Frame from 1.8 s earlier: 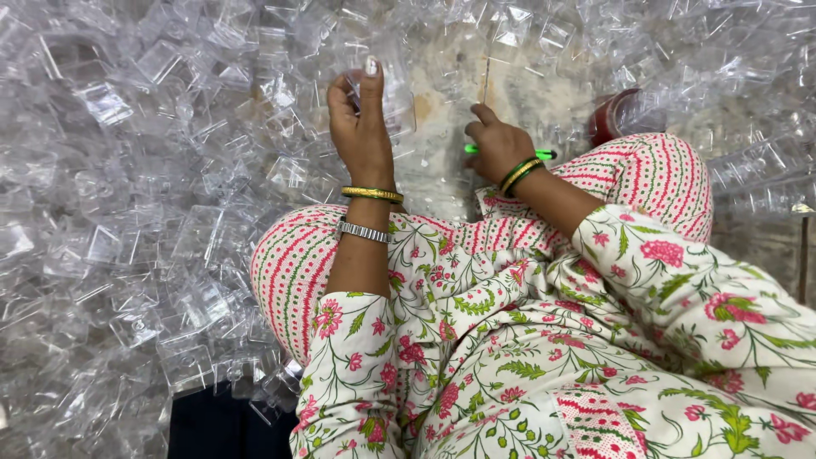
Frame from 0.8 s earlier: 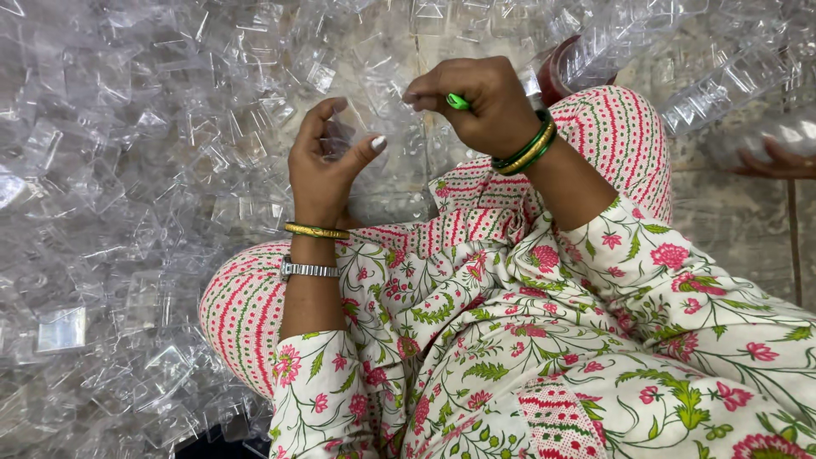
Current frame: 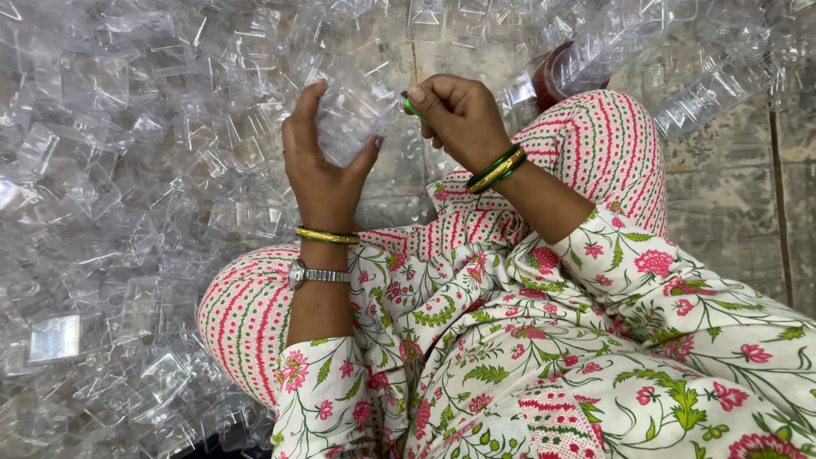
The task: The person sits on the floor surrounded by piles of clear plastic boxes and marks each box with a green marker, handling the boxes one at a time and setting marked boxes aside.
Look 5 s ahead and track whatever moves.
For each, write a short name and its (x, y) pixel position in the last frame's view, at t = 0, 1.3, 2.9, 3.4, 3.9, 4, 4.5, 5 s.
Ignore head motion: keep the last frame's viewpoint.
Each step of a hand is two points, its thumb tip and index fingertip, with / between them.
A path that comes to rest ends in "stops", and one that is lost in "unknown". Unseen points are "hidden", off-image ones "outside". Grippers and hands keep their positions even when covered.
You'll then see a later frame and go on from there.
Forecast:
green marker-like cutter: (409, 106) (434, 122) (560, 61) (487, 76) (438, 86) (430, 87) (449, 67) (458, 83)
stack of clear plastic boxes: (351, 117) (337, 117) (369, 164) (348, 144) (338, 133) (335, 138) (354, 149) (370, 130)
left hand: (377, 141)/(320, 84) (375, 137)/(278, 90) (395, 176)/(363, 102) (382, 155)/(336, 88) (372, 135)/(308, 89) (371, 140)/(305, 102) (386, 153)/(334, 117) (400, 156)/(346, 87)
right hand: (415, 89)/(412, 113) (411, 136)/(402, 93) (473, 110)/(476, 46) unknown

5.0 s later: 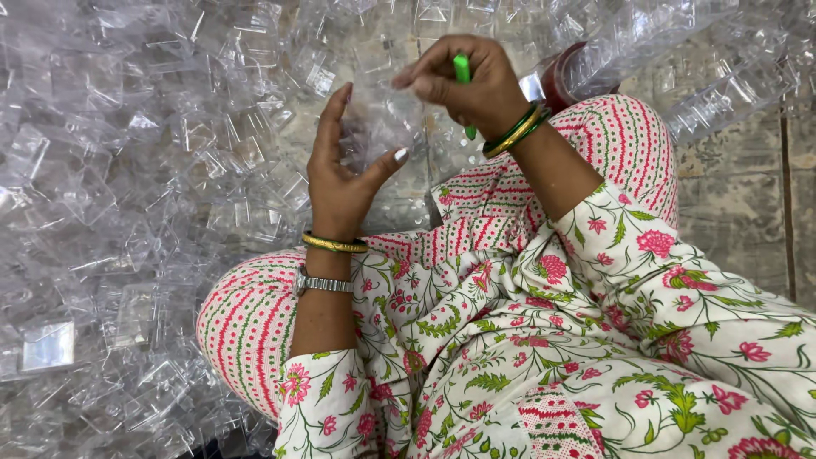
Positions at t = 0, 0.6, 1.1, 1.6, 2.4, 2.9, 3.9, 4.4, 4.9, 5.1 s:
green marker-like cutter: (464, 84) (428, 92) (432, 74) (436, 58) (423, 72) (440, 96) (464, 115) (464, 119) (450, 141) (455, 133)
stack of clear plastic boxes: (372, 130) (385, 133) (383, 140) (325, 117) (332, 122) (313, 128) (325, 148) (293, 144) (284, 146) (286, 142)
left hand: (402, 158)/(349, 86) (408, 172)/(364, 92) (400, 173)/(362, 96) (347, 138)/(285, 94) (309, 131)/(278, 96) (276, 120)/(299, 105) (266, 144)/(326, 103) (227, 148)/(324, 117) stops
right hand: (420, 82)/(420, 75) (428, 75)/(419, 90) (417, 98)/(421, 106) (392, 62)/(403, 57) (385, 90)/(396, 59) (400, 77)/(393, 66) (432, 141)/(421, 105) (432, 140)/(410, 99) (420, 150)/(396, 108) (418, 148)/(395, 115)

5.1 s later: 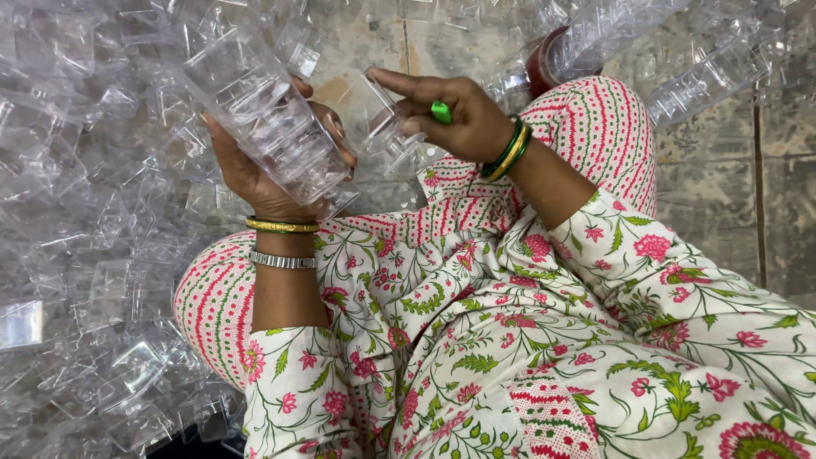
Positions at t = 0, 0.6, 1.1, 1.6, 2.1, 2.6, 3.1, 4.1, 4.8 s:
green marker-like cutter: (441, 112) (457, 116) (441, 107) (471, 91) (442, 145) (446, 92) (430, 105) (440, 125) (449, 111)
stack of clear plastic boxes: (268, 115) (312, 121) (316, 128) (314, 127) (337, 129) (327, 125) (332, 125) (350, 134) (332, 121)
left hand: (200, 119)/(305, 96) (258, 117)/(293, 79) (269, 113)/(292, 85) (275, 123)/(289, 92) (305, 133)/(298, 104) (297, 132)/(288, 105) (319, 126)/(291, 87) (334, 121)/(340, 92) (309, 108)/(314, 85)
right hand: (404, 127)/(380, 93) (406, 116)/(397, 120) (399, 137)/(398, 126) (423, 77)/(420, 74) (410, 131)/(416, 137) (419, 109)/(399, 83) (393, 122)/(393, 112) (406, 107)/(401, 119) (406, 107)/(403, 97)

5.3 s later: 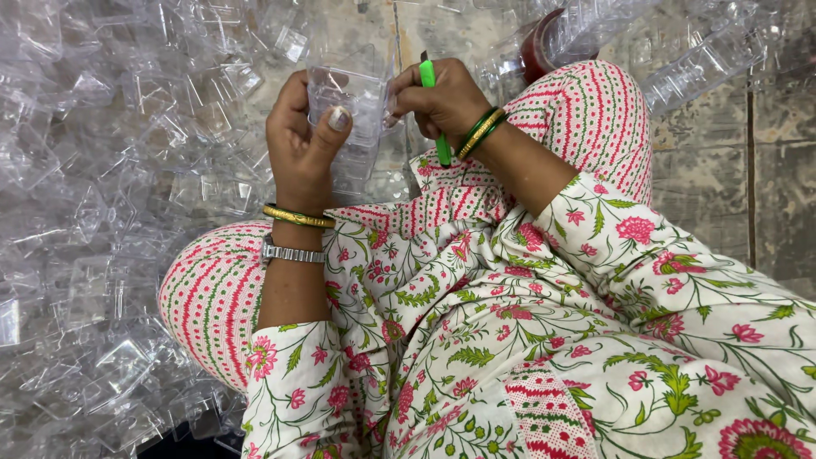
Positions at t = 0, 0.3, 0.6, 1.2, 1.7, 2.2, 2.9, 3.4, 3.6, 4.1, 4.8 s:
green marker-like cutter: (435, 110) (438, 105) (441, 103) (447, 61) (458, 82) (479, 45) (478, 76) (455, 84) (418, 150) (626, 158) (717, 189)
stack of clear plastic boxes: (347, 125) (338, 119) (335, 118) (326, 115) (358, 115) (370, 89) (390, 67) (372, 98) (366, 125) (609, 114) (733, 146)
left hand: (341, 111)/(338, 84) (331, 105)/(329, 81) (329, 102)/(324, 74) (302, 95)/(312, 70) (333, 103)/(344, 82) (385, 120)/(344, 84) (405, 138)/(301, 31) (391, 140)/(335, 62) (373, 168)/(338, 87) (310, 117)/(287, 76) (274, 111)/(258, 95)
right hand: (400, 100)/(393, 95) (406, 78)/(397, 80) (401, 85)/(410, 103) (405, 69)/(405, 72) (418, 101)/(409, 92) (438, 45)/(443, 48) (430, 87)/outside (404, 150)/(403, 33) (394, 193)/(381, 104) (568, 178)/(604, 118) (689, 145)/(764, 125)

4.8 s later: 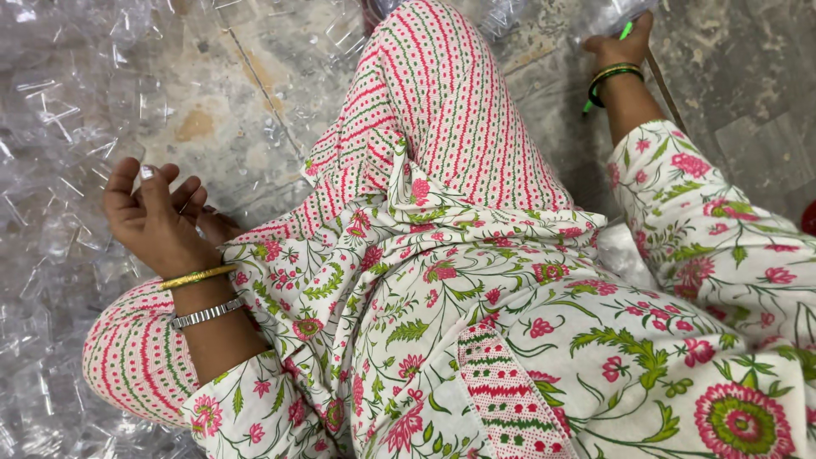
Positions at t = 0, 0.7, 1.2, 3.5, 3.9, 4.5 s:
green marker-like cutter: (609, 64) outside (633, 43) (286, 116) (286, 116) (284, 143)
stack of clear plastic boxes: (615, 15) outside (612, 17) hidden (488, 57) (488, 57)
left hand: (150, 171)/(133, 162) (164, 166)/(142, 156) (169, 158)/(148, 150) (126, 151)/(108, 145) (122, 138)/(104, 133) (133, 149)/(113, 143)
right hand: (573, 34)/outside outside (597, 56)/(638, 15) unknown

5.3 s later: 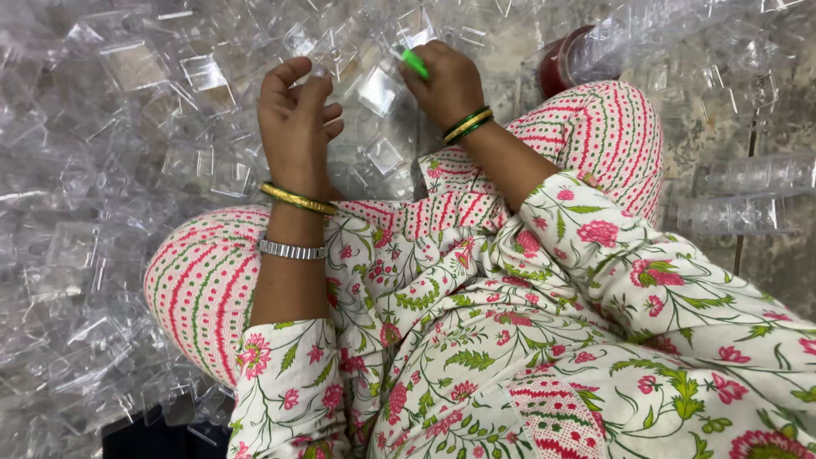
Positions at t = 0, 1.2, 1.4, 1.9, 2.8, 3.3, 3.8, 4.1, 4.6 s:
green marker-like cutter: (416, 64) (433, 98) (437, 97) (443, 66) (459, 87) (460, 89) (464, 84) (460, 89) (458, 90)
small clear plastic box: (380, 89) (373, 96) (377, 90) (381, 86) (381, 62) (389, 75) (391, 71) (388, 77) (382, 76)
left hand: (320, 76)/(307, 66) (346, 63)/(360, 60) (362, 74)/(363, 61) (372, 78)/(359, 59) (346, 84)/(359, 104) (365, 103)/(371, 108) (371, 104)/(379, 111) (363, 99)/(370, 109) (355, 104)/(361, 112)
right hand: (392, 62)/(402, 53) (391, 98)/(386, 96) (396, 95)/(394, 104) (411, 65)/(400, 68) (409, 93)/(408, 21) (420, 85)/(403, 42) (429, 71)/(405, 47) (422, 79)/(400, 50) (414, 103)/(402, 36)

